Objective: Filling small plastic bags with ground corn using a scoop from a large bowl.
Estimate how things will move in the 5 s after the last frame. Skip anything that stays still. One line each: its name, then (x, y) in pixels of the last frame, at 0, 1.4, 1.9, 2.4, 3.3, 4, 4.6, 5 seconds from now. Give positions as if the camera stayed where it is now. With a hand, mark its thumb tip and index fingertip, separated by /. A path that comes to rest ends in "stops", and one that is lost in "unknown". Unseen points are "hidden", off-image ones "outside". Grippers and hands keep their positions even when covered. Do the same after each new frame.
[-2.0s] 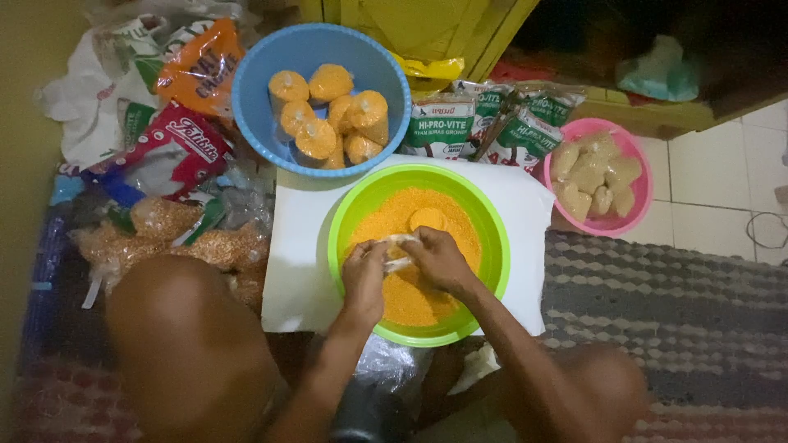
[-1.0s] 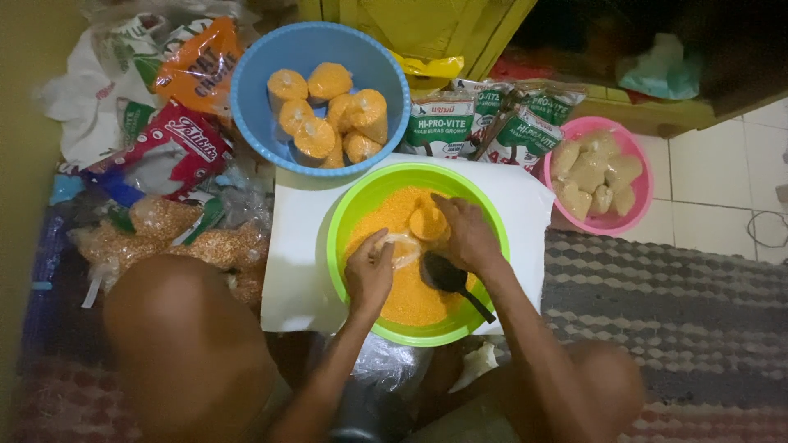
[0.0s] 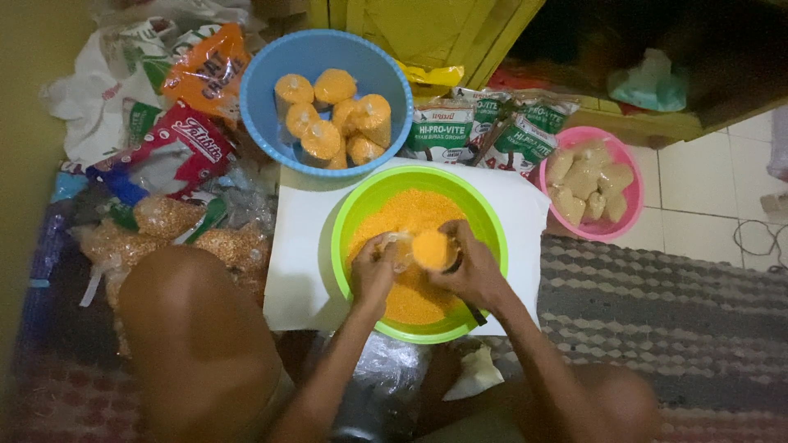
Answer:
small clear plastic bag: (394, 251) (400, 244) (396, 242) (391, 225) (401, 232) stops
clear plastic measuring cup: (432, 250) (415, 253) (413, 252) (409, 235) (417, 269) (392, 256) (395, 262) (421, 277)
black plastic scoop: (458, 283) (458, 283) (458, 283) (458, 283) (458, 283) (439, 263) (437, 268) (467, 267)
left hand: (391, 247)/(385, 241) (396, 253)/(395, 247) (394, 245)/(396, 241) (387, 223)/(393, 220) (393, 243)/(418, 252) (368, 230)/(392, 240) (371, 234)/(393, 246) (403, 254)/(415, 269)
right hand: (423, 270)/(444, 233) (413, 277)/(420, 231) (408, 274)/(408, 225) (403, 259)/(396, 205) (405, 298)/(424, 248) (438, 287)/(457, 288) (455, 276)/(455, 276) (497, 276)/(493, 272)

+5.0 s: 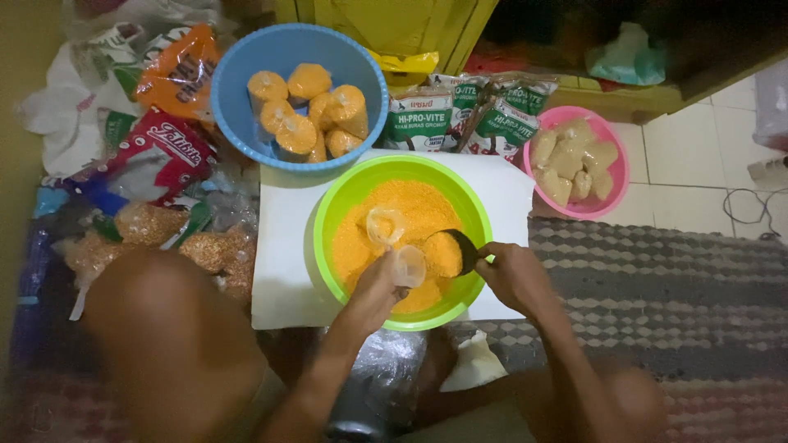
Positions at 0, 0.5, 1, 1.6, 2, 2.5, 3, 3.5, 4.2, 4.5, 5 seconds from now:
clear plastic measuring cup: (408, 266) (423, 264) (420, 266) (405, 266) (410, 264) (424, 265) (424, 259) (426, 260) (422, 262) stops
black plastic scoop: (453, 253) (447, 253) (435, 251) (437, 242) (458, 243) (441, 252) (460, 251) (460, 243) (445, 252) (443, 239) (431, 242)
left hand: (389, 244)/(403, 259) (402, 246)/(417, 259) (396, 247)/(415, 258) (387, 247)/(402, 258) (395, 248)/(404, 257) (412, 243)/(422, 252) (412, 244)/(419, 253) (411, 244)/(417, 254) (408, 244)/(417, 252) (399, 248)/(414, 258) (407, 246)/(418, 257)
right hand: (484, 260)/(480, 257) (479, 266)/(475, 258) (465, 276)/(459, 255) (462, 254)/(457, 242) (487, 257)/(485, 253) (465, 283)/(465, 262) (491, 277)/(484, 260) (485, 269)/(482, 256) (472, 274)/(470, 262) (473, 252)/(469, 250) (409, 289)/(418, 237)

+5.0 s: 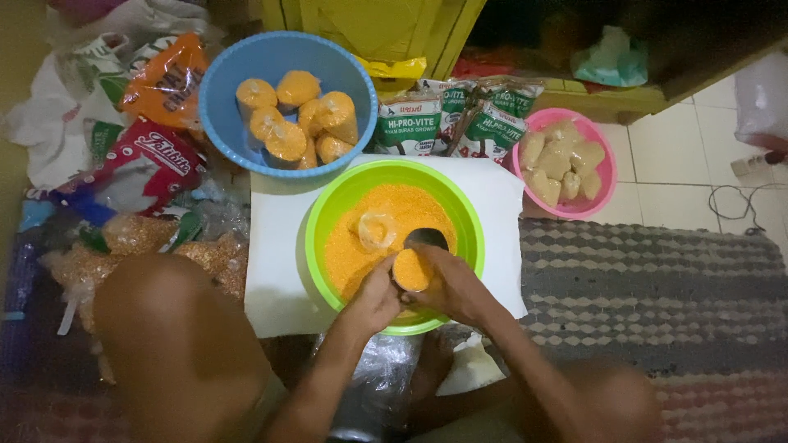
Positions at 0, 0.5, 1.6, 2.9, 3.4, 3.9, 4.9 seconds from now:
small clear plastic bag: (376, 230) (376, 230) (376, 226) (373, 221) (365, 214) (369, 217) (366, 224)
clear plastic measuring cup: (412, 271) (406, 256) (394, 235) (387, 230) (378, 222) (404, 206) (406, 236)
left hand: (399, 251)/(411, 262) (378, 246)/(357, 234) (374, 232)/(372, 230) (369, 224)/(374, 226) (357, 215)/(364, 214) (352, 209)/(355, 207) (368, 224)/(356, 212)
right hand: (402, 294)/(410, 242) (400, 279)/(407, 232) (383, 258)/(399, 217) (379, 255)/(393, 209) (364, 242)/(372, 193) (390, 221)/(405, 179) (401, 256)/(414, 217)

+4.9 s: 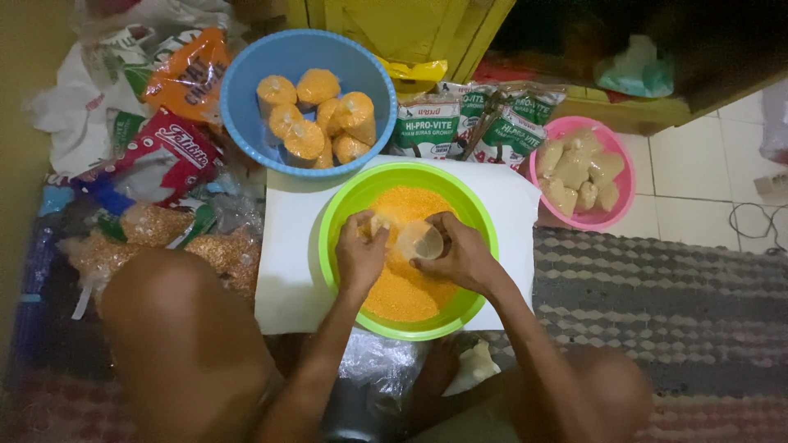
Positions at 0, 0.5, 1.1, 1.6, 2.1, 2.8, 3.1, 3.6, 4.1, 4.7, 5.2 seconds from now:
clear plastic measuring cup: (421, 241) (416, 256) (393, 265) (405, 271) (428, 269) (429, 268) (425, 269) (420, 275) (416, 272) (433, 268) (418, 268)
black plastic scoop: (437, 261) (437, 261) (438, 249) (430, 261) (458, 258) (450, 256) (454, 242) (443, 244) (466, 248) (454, 255) (447, 263)
left hand: (383, 228)/(371, 215) (400, 235)/(417, 243) (379, 235)/(396, 256) (393, 244)/(406, 266) (413, 242)/(426, 261) (419, 241)/(435, 260) (415, 247)/(427, 265) (408, 256)/(422, 270) (405, 253)/(418, 266) (418, 245)/(428, 261) (405, 248)/(416, 264)
right hand: (415, 261)/(429, 223) (408, 285)/(423, 232) (468, 251)/(472, 256) (457, 266)/(459, 263) (489, 272)/(491, 269) (478, 286)/(478, 268) (478, 279)/(483, 255) (460, 246)/(463, 251) (498, 261)/(496, 258) (482, 280)/(480, 268) (467, 280)/(465, 266)

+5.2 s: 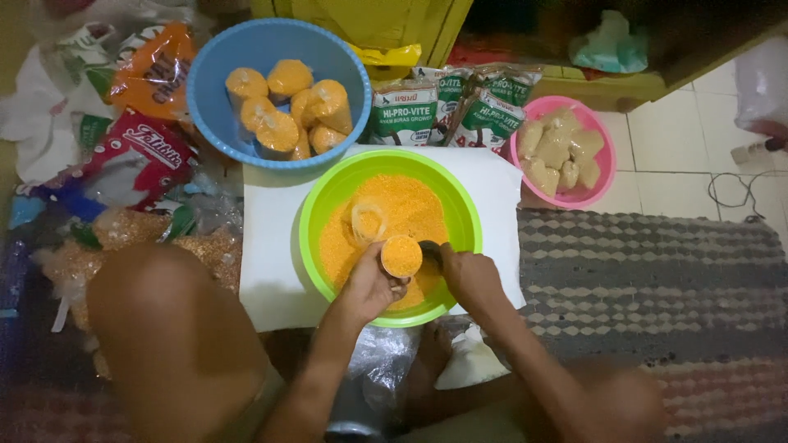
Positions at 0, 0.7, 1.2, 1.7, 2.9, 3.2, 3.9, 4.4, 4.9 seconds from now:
clear plastic measuring cup: (400, 257) (420, 254) (418, 254) (418, 259) (410, 255) (406, 252) (382, 240) (383, 228) (383, 222)
black plastic scoop: (430, 251) (438, 239) (442, 250) (429, 254) (419, 228) (419, 228) (419, 228) hidden hidden
left hand: (386, 238)/(398, 254) (403, 238)/(416, 253) (404, 232)/(421, 253) (406, 235)/(417, 257) (390, 236)/(400, 262) (387, 236)/(405, 257) (356, 224)/(362, 227) (353, 224)/(360, 230) (356, 223)/(363, 224)
right hand: (451, 267)/(448, 253) (465, 263)/(464, 256) (473, 271)/(469, 260) (460, 272)/(456, 262) (436, 273)/(428, 231) (399, 275)/(407, 226) (379, 266)/(388, 200) (372, 256)/(387, 209) (373, 246)/(387, 202)

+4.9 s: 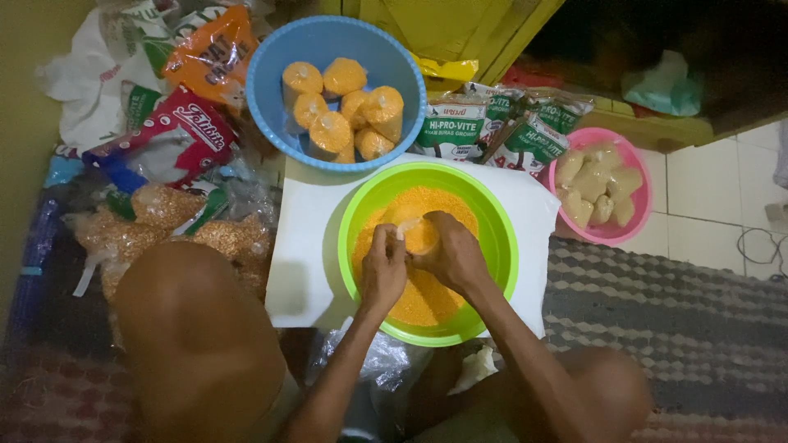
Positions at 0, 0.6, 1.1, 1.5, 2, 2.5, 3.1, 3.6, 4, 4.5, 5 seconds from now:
clear plastic measuring cup: (421, 237) (421, 233) (415, 229) (411, 226) (410, 226) (411, 228) (413, 230) (411, 225) (411, 226) (411, 222) (443, 215)
left hand: (396, 236)/(401, 237) (396, 231)/(402, 228) (391, 228)/(396, 224) (389, 229)/(394, 222) (389, 227)/(387, 218) (390, 224)/(396, 213) (395, 219)/(402, 211) (390, 221)/(392, 214) stops
right hand: (409, 260)/(427, 217) (408, 256)/(427, 215) (402, 252)/(421, 210) (400, 253)/(416, 208) (401, 252)/(415, 207) (405, 253)/(415, 208) (408, 252)/(408, 214) (406, 248)/(412, 205) (418, 248)/(416, 206) (428, 238)/(393, 201) (438, 236)/(448, 190)

